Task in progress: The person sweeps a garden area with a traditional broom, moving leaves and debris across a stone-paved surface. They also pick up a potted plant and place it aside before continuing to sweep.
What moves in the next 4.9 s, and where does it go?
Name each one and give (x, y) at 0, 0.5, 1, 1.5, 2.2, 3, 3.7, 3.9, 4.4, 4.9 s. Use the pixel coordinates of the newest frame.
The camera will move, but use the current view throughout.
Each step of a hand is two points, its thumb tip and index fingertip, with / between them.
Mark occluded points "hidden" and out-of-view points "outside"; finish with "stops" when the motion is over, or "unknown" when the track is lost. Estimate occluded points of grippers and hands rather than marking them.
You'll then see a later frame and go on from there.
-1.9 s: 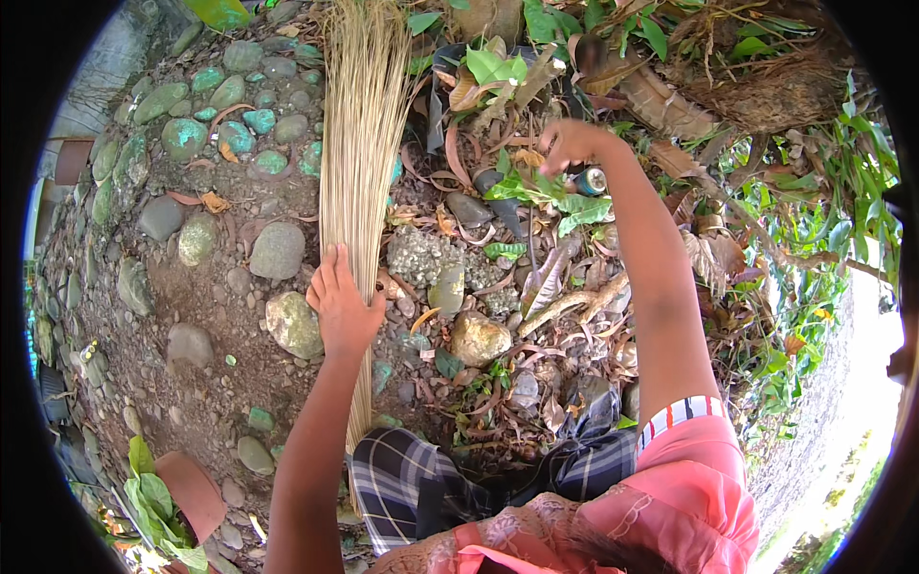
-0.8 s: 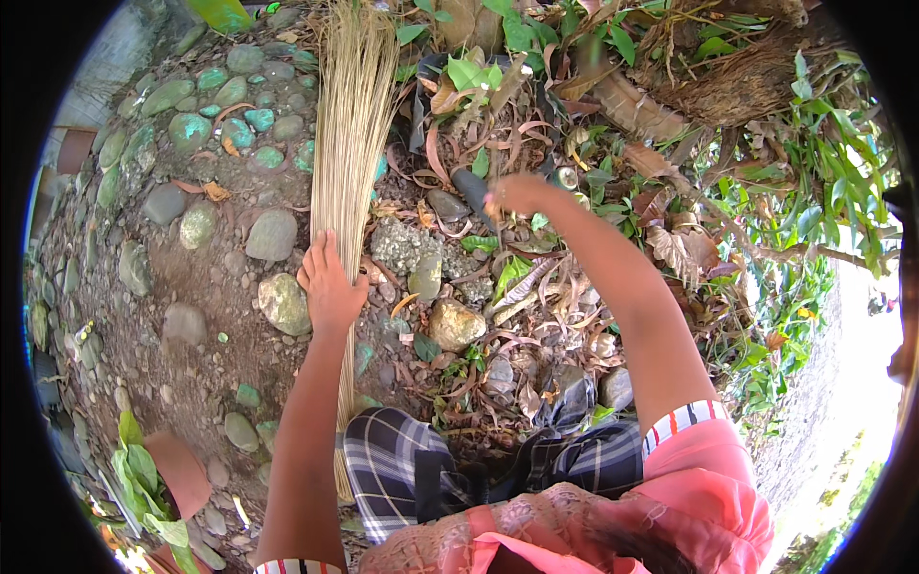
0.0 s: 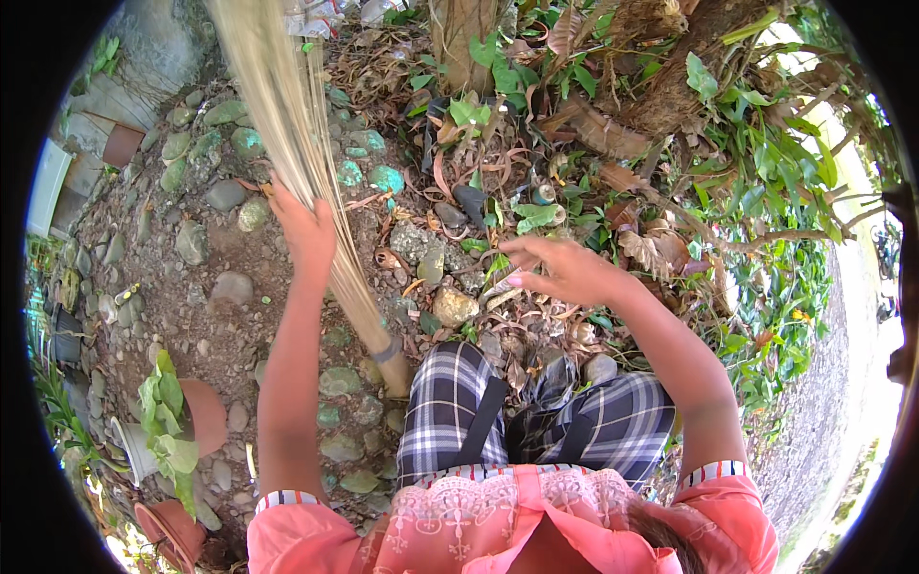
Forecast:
straw stick broom: (309, 179) (411, 140) (741, 259) (762, 243) (763, 220) (673, 303) (768, 270) (757, 229) (765, 247) (752, 284)
left hand: (316, 198)/(270, 172) (500, 179)/(436, 156) (463, 314)/(461, 300) (482, 311)/(482, 299) (471, 308)/(471, 299) (481, 302)/(478, 290) (476, 304)/(475, 294) (482, 306)/(481, 296) (477, 306)/(477, 295) (473, 299)/(472, 287)
right hand: (515, 282)/(509, 240) (563, 254)/(541, 164) (789, 343)/(794, 282) (804, 314)/(796, 246) (817, 301)/(811, 227) (731, 345)/(723, 290) (825, 347)/(825, 295) (774, 279)/(780, 237) (793, 307)/(794, 254) (830, 389)/(829, 304)

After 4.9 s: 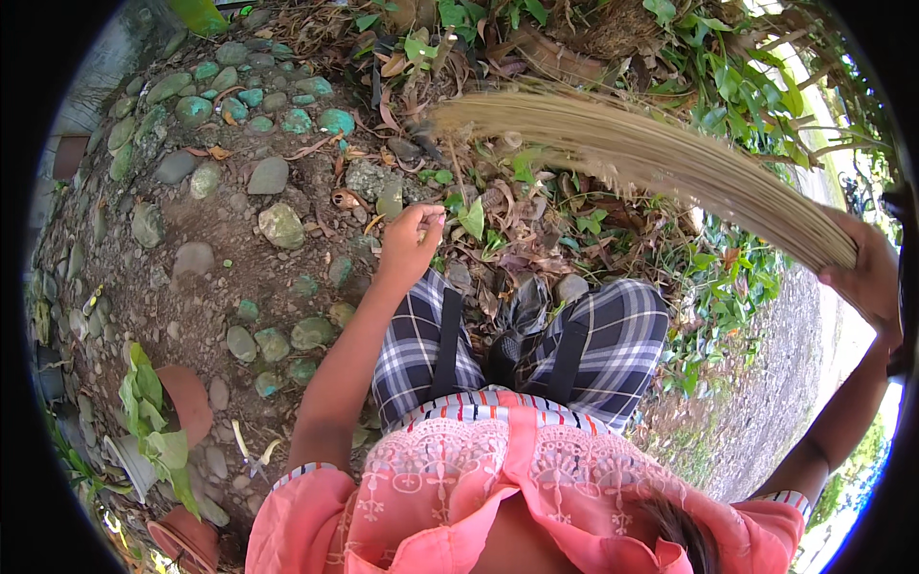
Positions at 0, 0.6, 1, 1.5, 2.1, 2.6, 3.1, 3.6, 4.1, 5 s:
straw stick broom: (725, 182) (712, 161) (705, 128) (682, 75) (654, 8) (676, 98) (678, 151) (637, 166) (660, 200) (654, 203)
left hand: (441, 220)/(439, 210) (441, 219)/(440, 209) (433, 226)/(431, 214) (407, 239)/(404, 229) (388, 249)/(384, 239) (375, 250)/(373, 242) (376, 245)/(374, 236) (341, 189)/(335, 179) (331, 171)/(331, 169) (384, 165)/(371, 141)
right hand: (817, 284)/(805, 202) (777, 235)/(752, 161) (821, 224)/(796, 142) (804, 166)/(768, 92) (763, 49)/outside (779, 127)/(710, 53) (777, 171)/(716, 114) (728, 201)/(678, 152) (730, 253)/(704, 200) (726, 271)/(704, 206)

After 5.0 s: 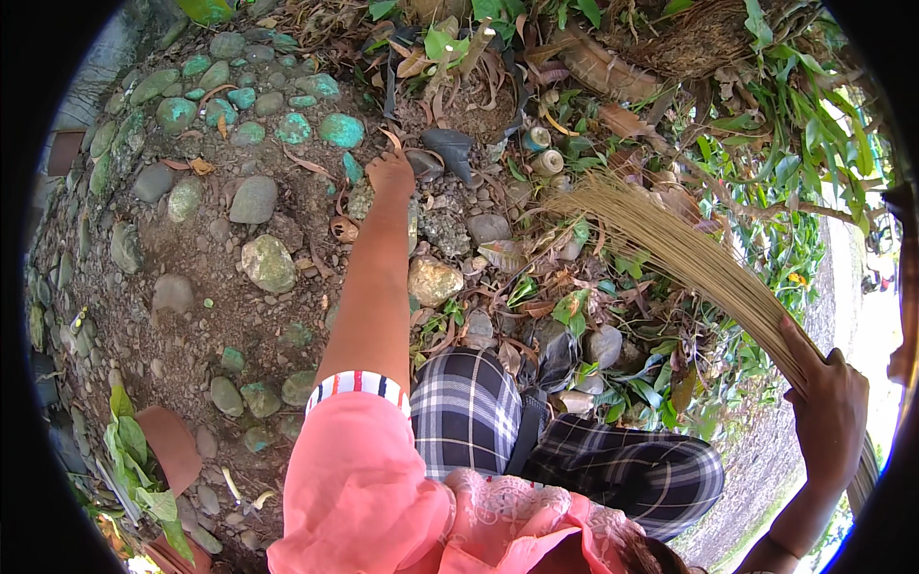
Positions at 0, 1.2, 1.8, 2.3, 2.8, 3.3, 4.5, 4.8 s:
straw stick broom: (744, 301) (785, 275) (809, 294) (825, 327) (809, 346) (750, 351) (334, 207) (177, 214)
left hand: (405, 181)/(391, 150) (456, 274)/(435, 249) (459, 240)/(448, 222) (514, 258)/(494, 224) (687, 279)/(791, 198) (666, 332)/(687, 297) (587, 302)/(500, 206) (242, 201)/(225, 190)
right hand: (800, 399)/(802, 324) (846, 349)/(843, 277) (856, 353)/(842, 299) (857, 413)/(864, 342) (861, 458)/(895, 340) (860, 416)/(869, 328) (259, 282)/(316, 55) (560, 235)/(563, 213)

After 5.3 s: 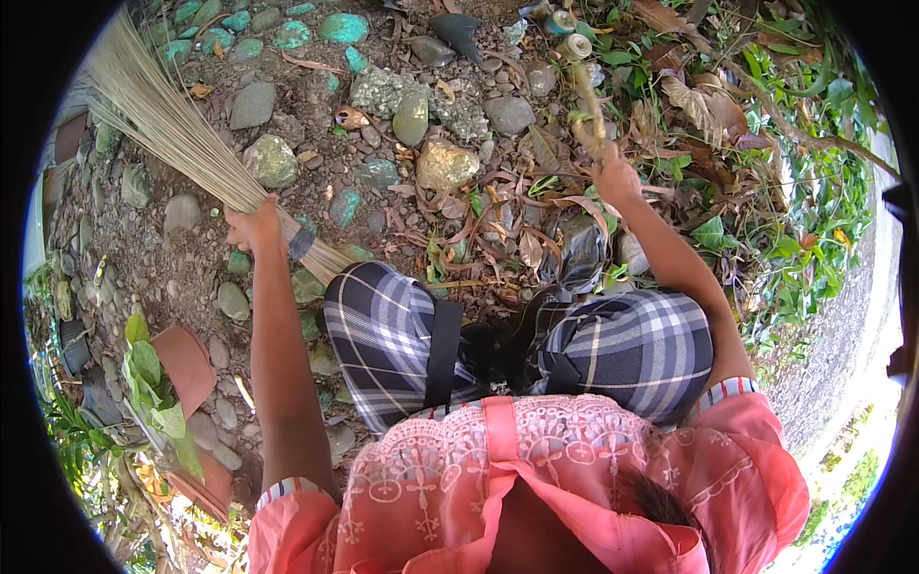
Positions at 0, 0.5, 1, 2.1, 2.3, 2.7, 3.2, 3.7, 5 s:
straw stick broom: (208, 161) (197, 147) (201, 155) (190, 144) stops
forked wooden stick: (590, 115) (491, 225) (591, 196) (609, 129) (679, 110) (686, 113) (568, 128) (502, 163) (502, 163)
left hand: (265, 189)/(231, 200) (236, 158)/(192, 170) (238, 159)/(196, 172) stops
right hand: (591, 169)/(604, 140) (549, 237)/(539, 226) (634, 206)/(631, 210) (639, 147)/(639, 142) (685, 134)/(681, 136) (683, 130)/(687, 135) (568, 172)/(582, 141) (581, 181)/(562, 107) (549, 99)/(573, 79)

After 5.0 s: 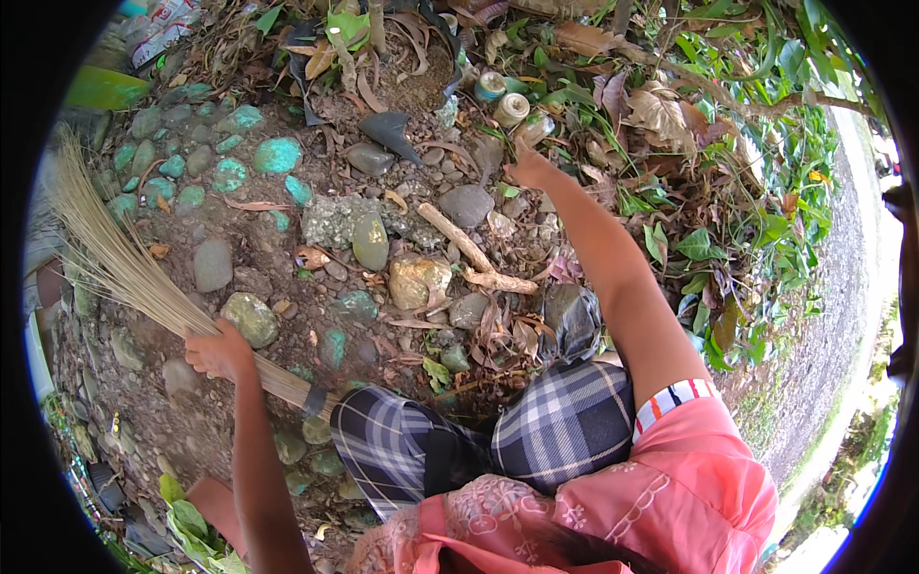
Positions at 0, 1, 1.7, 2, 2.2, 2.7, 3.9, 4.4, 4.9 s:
right hand: (501, 168)/(519, 138) (628, 184)/(651, 168) (599, 178)/(599, 170) (645, 198)/(652, 187) (653, 212)/(656, 204) (574, 254)/(569, 236) (593, 296)/(610, 241) (638, 232)/(653, 218) (571, 342)/(545, 308)

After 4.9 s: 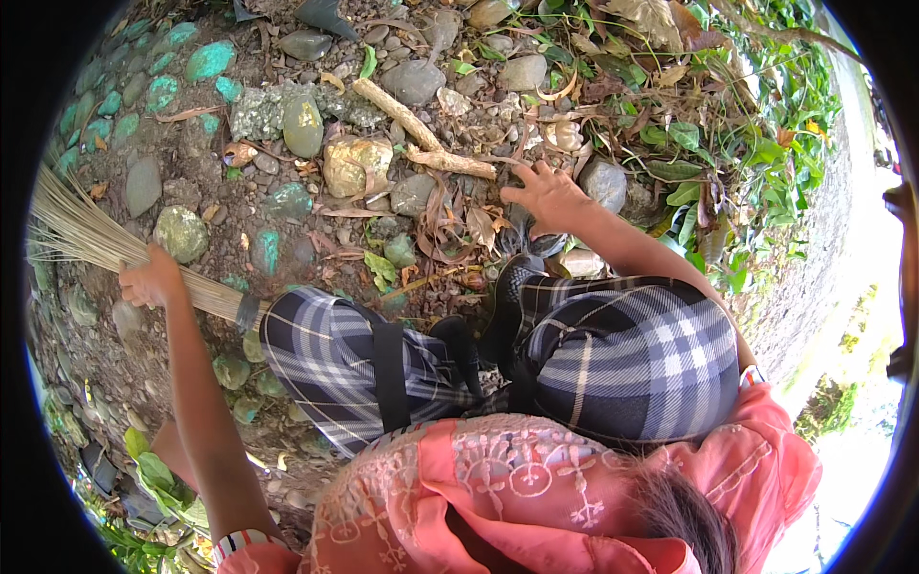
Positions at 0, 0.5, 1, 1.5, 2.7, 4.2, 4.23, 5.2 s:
forked wooden stick: (424, 138) (424, 138) (424, 138) (468, 100) (534, 114) (475, 104) (467, 117) (521, 85)
crumpled black plastic bag: (534, 230) (603, 144) (762, 94) stops
right hand: (535, 236)/(506, 196) (645, 163)/(656, 147) (596, 111)/(638, 82) (469, 182)/(490, 139) (566, 171)/(577, 144) (530, 171)/(526, 146) (529, 173)/(524, 150) (550, 93)/(562, 94)

